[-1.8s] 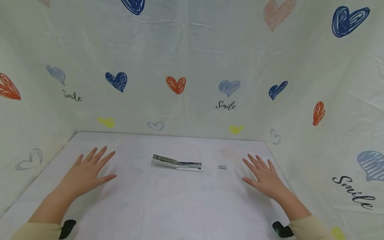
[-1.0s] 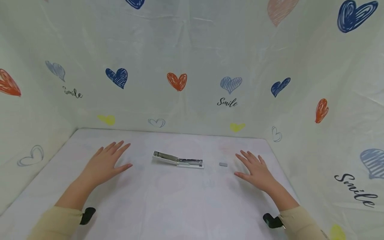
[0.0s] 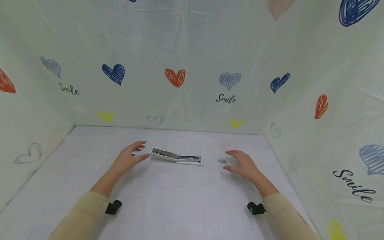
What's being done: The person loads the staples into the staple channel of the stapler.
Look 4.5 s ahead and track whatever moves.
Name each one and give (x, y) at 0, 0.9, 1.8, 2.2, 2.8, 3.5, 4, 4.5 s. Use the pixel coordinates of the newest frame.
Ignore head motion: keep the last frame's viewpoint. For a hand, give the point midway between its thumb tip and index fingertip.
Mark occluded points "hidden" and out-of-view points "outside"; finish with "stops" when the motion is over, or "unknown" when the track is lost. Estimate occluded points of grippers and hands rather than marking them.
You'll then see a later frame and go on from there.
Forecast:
small silver strip of staples: (222, 161) (222, 161) (222, 159) (222, 159) (218, 156) (209, 155) (202, 155) (196, 155)
left hand: (144, 149) (151, 151) stops
right hand: (224, 161) (220, 162) (219, 163) (219, 162) (216, 159) (205, 156) (197, 157) (191, 157)

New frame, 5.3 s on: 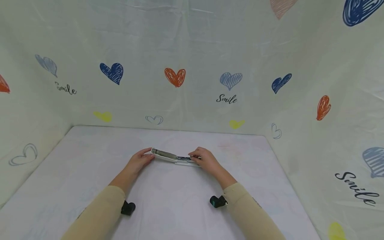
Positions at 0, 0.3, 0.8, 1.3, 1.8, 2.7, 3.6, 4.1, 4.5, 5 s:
right hand: (188, 159) (189, 160) (188, 160) (189, 161) (191, 161) (191, 161) (194, 163) (196, 162) (198, 162) (200, 165)

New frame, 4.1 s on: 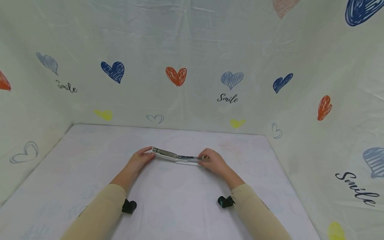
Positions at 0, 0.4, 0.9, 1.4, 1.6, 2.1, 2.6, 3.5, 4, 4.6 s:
white and metal stapler: (177, 157) (177, 158) (177, 158) (177, 157) (178, 157) (181, 156) (186, 156) (192, 158) (195, 158) (195, 157)
left hand: (151, 152) (151, 152) (151, 153) (153, 150) (157, 147) (166, 143) (179, 143) (197, 153) (199, 157) (199, 158)

